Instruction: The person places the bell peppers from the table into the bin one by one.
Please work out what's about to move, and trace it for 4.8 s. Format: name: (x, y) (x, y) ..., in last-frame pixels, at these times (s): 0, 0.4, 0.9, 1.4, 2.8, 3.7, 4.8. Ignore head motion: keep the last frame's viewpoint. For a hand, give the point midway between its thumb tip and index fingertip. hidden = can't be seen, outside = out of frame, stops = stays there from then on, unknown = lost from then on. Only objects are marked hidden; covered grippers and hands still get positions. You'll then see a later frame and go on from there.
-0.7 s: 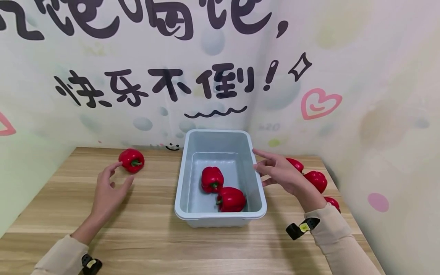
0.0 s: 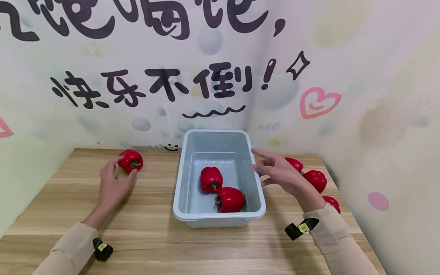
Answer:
red bell pepper: (130, 161) (131, 161) (131, 158) (134, 159) (140, 166) (145, 156) (162, 145)
left hand: (129, 164) (133, 158) (136, 153) (139, 153) (144, 155) (150, 143) (167, 131)

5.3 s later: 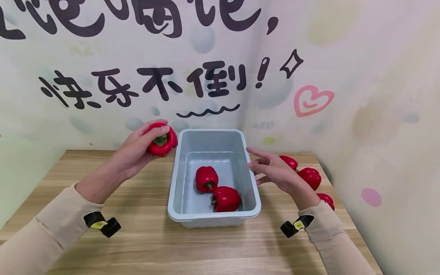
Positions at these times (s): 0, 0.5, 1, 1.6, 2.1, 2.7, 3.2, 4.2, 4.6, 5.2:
red bell pepper: (162, 139) (167, 137) (177, 138) (189, 145) (200, 148) (200, 156) (198, 203) stops
left hand: (167, 126) (174, 124) (185, 126) (199, 138) (212, 147) (210, 159) (208, 146) (184, 145) (182, 145) (178, 153)

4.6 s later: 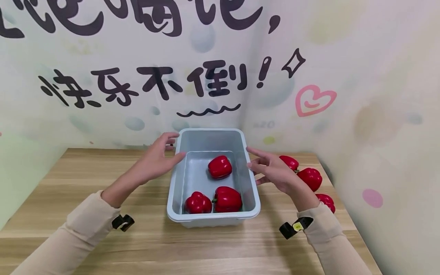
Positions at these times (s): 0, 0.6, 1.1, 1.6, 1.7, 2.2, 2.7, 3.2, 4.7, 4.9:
left hand: (182, 145) (177, 153) stops
right hand: (246, 157) (247, 156) (247, 156) (251, 162) (252, 164) (257, 171) (269, 174) (291, 180) (325, 205) (323, 204)

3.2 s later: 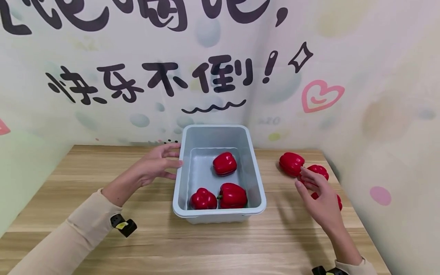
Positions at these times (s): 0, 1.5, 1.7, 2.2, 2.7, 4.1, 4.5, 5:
red bell pepper: (328, 202) (328, 202) (328, 202) (324, 203) (322, 200) (318, 183) (310, 176) (303, 166)
right hand: (297, 177) (332, 203) (329, 201) (323, 195) (320, 192) (316, 177) (307, 169) (300, 158)

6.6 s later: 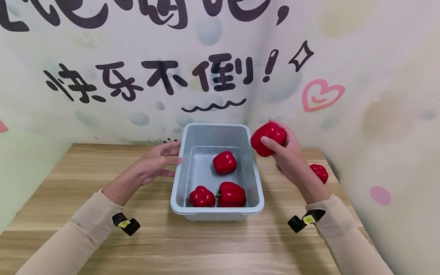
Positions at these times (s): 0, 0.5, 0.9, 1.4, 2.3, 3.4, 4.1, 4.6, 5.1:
red bell pepper: (268, 139) (255, 139) (248, 138) (240, 134) (225, 136) (204, 171) stops
right hand: (266, 131) (251, 134) (242, 134) (232, 131) (217, 136) (231, 136) (255, 144) (264, 150) (276, 158)

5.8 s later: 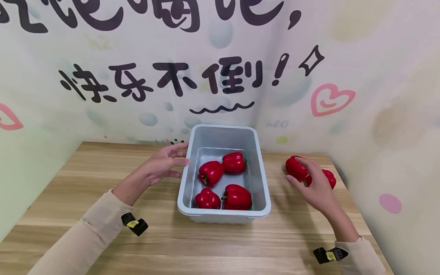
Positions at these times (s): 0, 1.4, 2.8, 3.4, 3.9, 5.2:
red bell pepper: (323, 180) (323, 180) (321, 181) (322, 180) (323, 181) (317, 169)
right hand: (291, 169) (331, 186) (322, 175) (321, 173) (323, 174) (313, 162)

